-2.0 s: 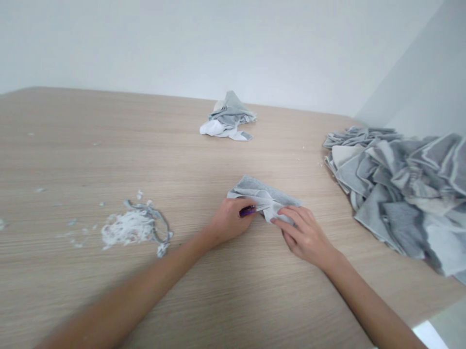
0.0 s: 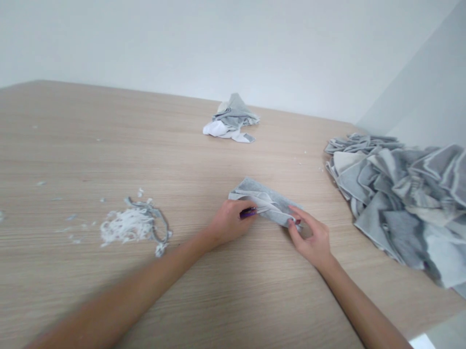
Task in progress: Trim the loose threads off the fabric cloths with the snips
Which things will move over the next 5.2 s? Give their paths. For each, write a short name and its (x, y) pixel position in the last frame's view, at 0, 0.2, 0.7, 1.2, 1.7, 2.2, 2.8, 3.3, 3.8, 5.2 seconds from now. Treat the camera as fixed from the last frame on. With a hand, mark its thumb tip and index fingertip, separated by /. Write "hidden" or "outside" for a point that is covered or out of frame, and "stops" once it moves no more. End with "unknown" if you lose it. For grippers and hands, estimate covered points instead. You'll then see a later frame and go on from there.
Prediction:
purple thread snips: (249, 212) (248, 212) (244, 211) (235, 219) (257, 231) (266, 233) (272, 235) (271, 233) (272, 234) (255, 216)
left hand: (253, 214)/(257, 216) (253, 214)/(256, 215) (253, 210)/(254, 215) (242, 224)/(251, 223) (266, 236)/(273, 229) (267, 239)/(274, 226) (268, 240)/(273, 228) (268, 239)/(272, 227) (268, 238)/(272, 226) (265, 219)/(266, 220)
right hand: (290, 223)/(289, 209) (289, 222)/(286, 219) (285, 225)/(282, 226) (279, 232)/(277, 232) (277, 235)/(275, 236) (277, 236)/(276, 238) (277, 237)/(276, 238) (278, 237)/(278, 239) (280, 235)/(279, 237) (277, 237)/(275, 237)

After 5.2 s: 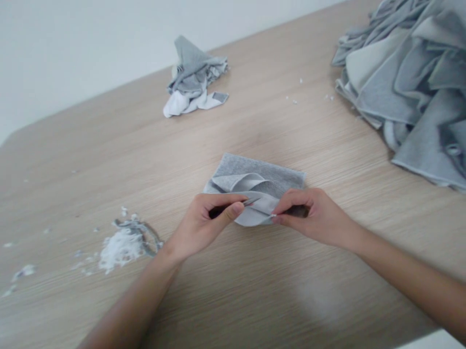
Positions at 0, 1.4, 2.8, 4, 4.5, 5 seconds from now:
purple thread snips: (232, 206) (175, 293) (186, 295) (201, 299) (278, 299) (278, 305)
light grey fabric cloth: (255, 186) (245, 201) (245, 201) (244, 222) (248, 230) (245, 235)
left hand: (245, 205)/(252, 204) (178, 301)/(195, 278) (191, 300)/(204, 283) (206, 313)/(220, 290) (269, 289)/(285, 321) (276, 298)/(268, 347)
right hand: (273, 218)/(271, 218) (307, 258)/(286, 253) (293, 257)/(273, 255) (302, 276)/(298, 279) (307, 302)/(300, 295) (309, 304)/(302, 302)

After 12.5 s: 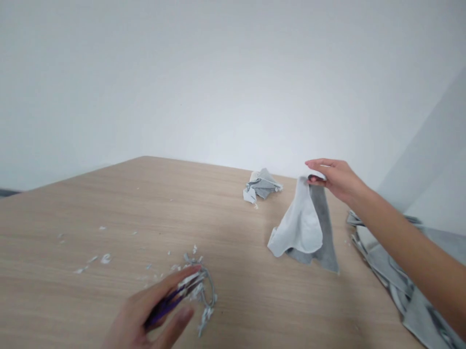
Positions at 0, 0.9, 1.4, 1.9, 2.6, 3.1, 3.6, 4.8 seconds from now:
purple thread snips: hidden (290, 221) (255, 203) (272, 188) (309, 153) (301, 230) hidden (357, 261)
grey cloth with white backing: (306, 225) (323, 243) (308, 230) (306, 256) (400, 295) (341, 287) (338, 275) (350, 281)
right hand: (305, 166)/(307, 163) (357, 168)/(345, 154) (379, 171)/(361, 155) (434, 219)/(407, 192) outside (402, 249)/(394, 245) (369, 255)/(362, 255) (363, 276)/(360, 273)

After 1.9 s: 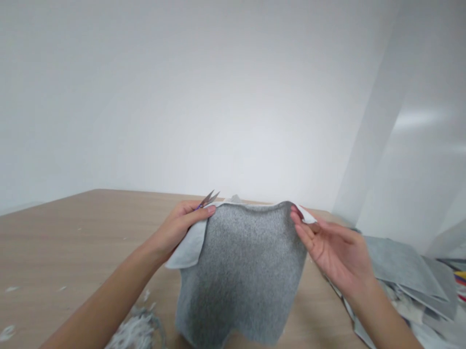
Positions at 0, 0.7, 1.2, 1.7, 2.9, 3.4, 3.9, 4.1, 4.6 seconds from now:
purple thread snips: (221, 215) (239, 187) (260, 253) hidden (307, 275) (308, 279) (309, 279) (302, 275) (285, 273)
grey cloth with white backing: (240, 269) (286, 280) (291, 302) (291, 292) (302, 296) (306, 299) (308, 303) (307, 302) (299, 314)
right hand: (315, 226)/(302, 209) (395, 247)/(394, 270) (328, 255)/(326, 253) (315, 266)/(312, 269) (312, 288)/(311, 286) (314, 288)/(313, 290) (313, 289)/(313, 291) (311, 287)/(310, 289) (305, 293)/(304, 291)

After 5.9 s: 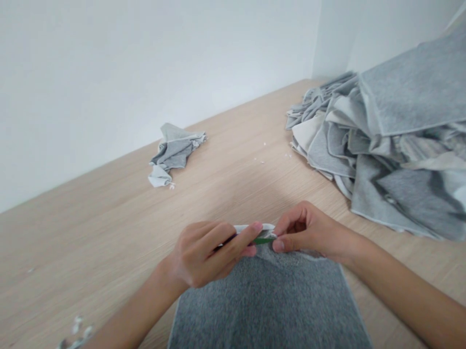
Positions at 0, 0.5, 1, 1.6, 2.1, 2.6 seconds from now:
purple thread snips: (258, 239) (259, 240) (260, 241) (255, 243) (258, 242) (234, 238)
grey cloth with white backing: (268, 296) (272, 300) (272, 304) (268, 306) (264, 304) (261, 303)
left hand: (249, 245)/(258, 228) (250, 247)/(261, 232) (251, 248)/(261, 233) (254, 250)/(263, 231) (253, 252)/(266, 234) (236, 244)/(248, 224)

